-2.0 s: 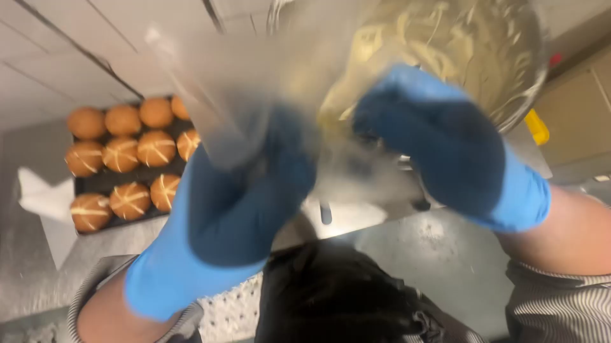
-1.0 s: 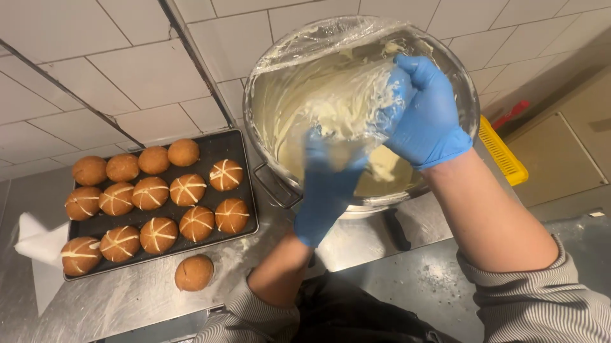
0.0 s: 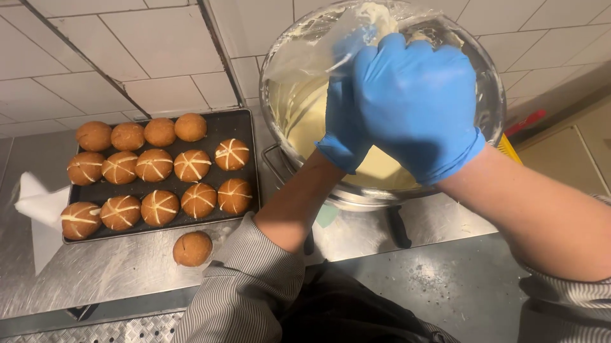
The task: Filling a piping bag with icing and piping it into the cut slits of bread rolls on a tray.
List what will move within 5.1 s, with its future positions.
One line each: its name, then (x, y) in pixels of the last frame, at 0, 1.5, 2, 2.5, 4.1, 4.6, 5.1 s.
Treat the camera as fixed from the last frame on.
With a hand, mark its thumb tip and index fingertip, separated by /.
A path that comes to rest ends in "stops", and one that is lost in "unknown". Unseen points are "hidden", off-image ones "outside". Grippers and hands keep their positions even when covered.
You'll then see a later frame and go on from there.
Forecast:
clear plastic piping bag: (339, 40) (376, 70) (366, 97) (374, 87) (325, 68) (348, 67) (406, 64)
large metal spoon: hidden hidden hidden hidden (449, 119) (458, 82) (472, 28)
left hand: (383, 80)/(390, 71) (336, 73)/(353, 70) (291, 76)/(351, 60) (371, 99)/(382, 61) (341, 92)/(333, 50) (377, 76)/(355, 19) (419, 95)/(416, 52)
right hand: (363, 68)/(387, 80) (445, 106)/(445, 83) unknown

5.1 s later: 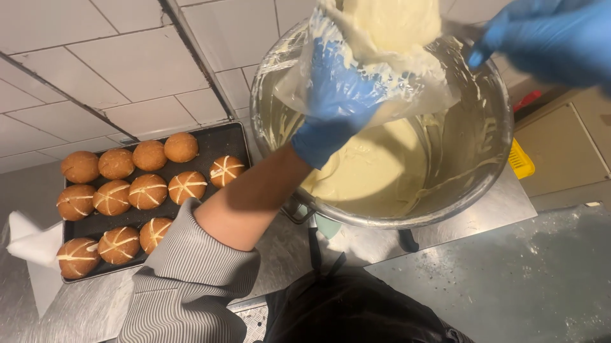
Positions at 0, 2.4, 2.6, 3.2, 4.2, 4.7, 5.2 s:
clear plastic piping bag: (377, 69) (350, 71) (312, 68) (346, 83) (289, 91) (294, 78) (355, 87)
large metal spoon: (441, 27) hidden (513, 14) hidden (393, 159) (405, 100) (423, 16)
left hand: (393, 98)/(384, 57) (386, 85)/(353, 31) (358, 81)/(307, 16) (346, 110)/(293, 48) (323, 95)/(323, 67) (330, 93)/(296, 36) (374, 93)/(355, 25)

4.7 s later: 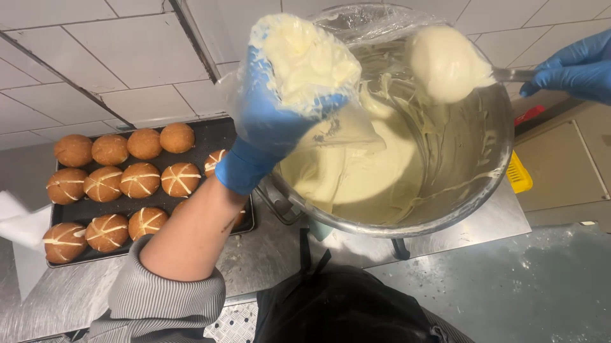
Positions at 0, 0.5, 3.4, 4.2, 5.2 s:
clear plastic piping bag: (304, 81) (370, 96) (368, 84) (364, 81) (375, 71)
large metal spoon: (418, 108) (445, 21) hidden (389, 143) (389, 143)
left hand: (341, 100)/(310, 36) (390, 105)/(375, 28) (393, 112)/(362, 53) (372, 130)/(369, 63) (354, 23)/(370, 19)

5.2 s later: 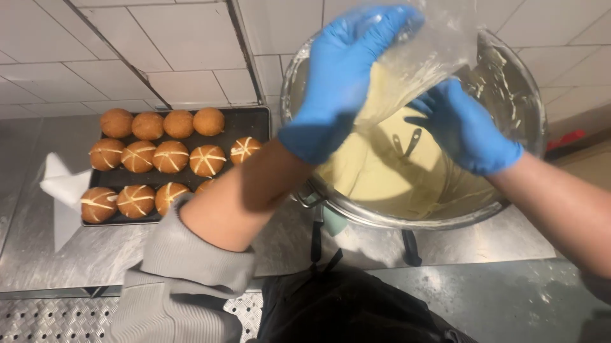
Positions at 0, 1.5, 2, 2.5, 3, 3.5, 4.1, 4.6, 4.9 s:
clear plastic piping bag: (406, 71) (446, 80) (455, 50) (471, 58) (480, 48) (434, 121) (480, 215) (462, 253) (455, 269)
left hand: (390, 22)/(406, 20) (448, 58)/(441, 1) (453, 88)/(440, 13) (411, 100)/(412, 59) (390, 110)/(403, 99) (214, 193)/(206, 172) (209, 209)/(205, 192) (216, 194)/(217, 176) (218, 207)/(220, 189)
right hand: (444, 85)/(414, 75) (403, 112)/(397, 68) (403, 81)/(397, 73) (418, 65)/(416, 61) (441, 50)/(441, 55) (472, 53)/(454, 88) (570, 190)/(518, 230) unknown

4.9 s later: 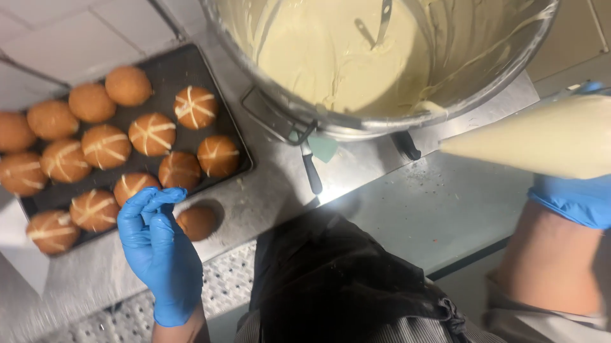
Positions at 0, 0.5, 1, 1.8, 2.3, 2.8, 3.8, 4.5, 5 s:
clear plastic piping bag: (438, 163) (430, 182) (289, 210) (199, 217) (168, 229) (176, 229) (176, 227) (176, 229) (170, 233)
round slit bread roll: (198, 222) (158, 235) (172, 235) (170, 236) (175, 234) (175, 234) (187, 229) stops
left hand: (162, 219)/(153, 197) (175, 245)/(142, 236) (195, 253)/(171, 236) (191, 262)/(179, 241) (195, 267)/(181, 248) (197, 268)/(184, 247) (177, 246)/(178, 225) (186, 258)/(179, 234) (187, 265)/(183, 251)

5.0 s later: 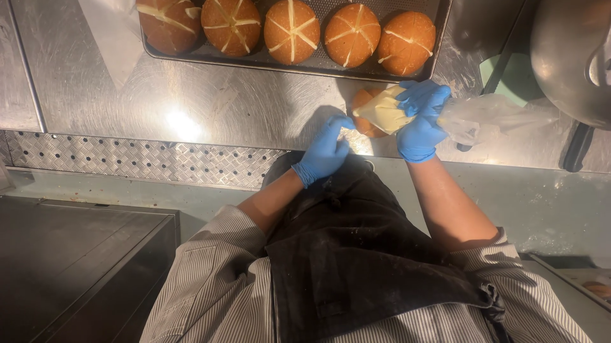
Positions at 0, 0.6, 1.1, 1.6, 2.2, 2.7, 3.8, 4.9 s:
clear plastic piping bag: (388, 110) (408, 117) (403, 118) (418, 115) (416, 112) (403, 115) (403, 116) (410, 115)
round slit bread roll: (368, 111) (379, 116) (383, 105) (386, 107) (386, 112) (381, 111) stops
left hand: (344, 142)/(352, 127) (347, 138)/(367, 117) (353, 147)/(362, 130) (362, 114)/(384, 95) (360, 136)/(378, 109) (349, 145)/(361, 129) (351, 146)/(362, 124) (355, 128)/(371, 108)
right hand: (444, 90)/(417, 105) (470, 102)/(440, 114) (461, 100)/(434, 115) (480, 100)/(455, 108) (476, 98)/(450, 106) (462, 95)/(439, 105) (464, 96)/(441, 102) (469, 102)/(447, 105)

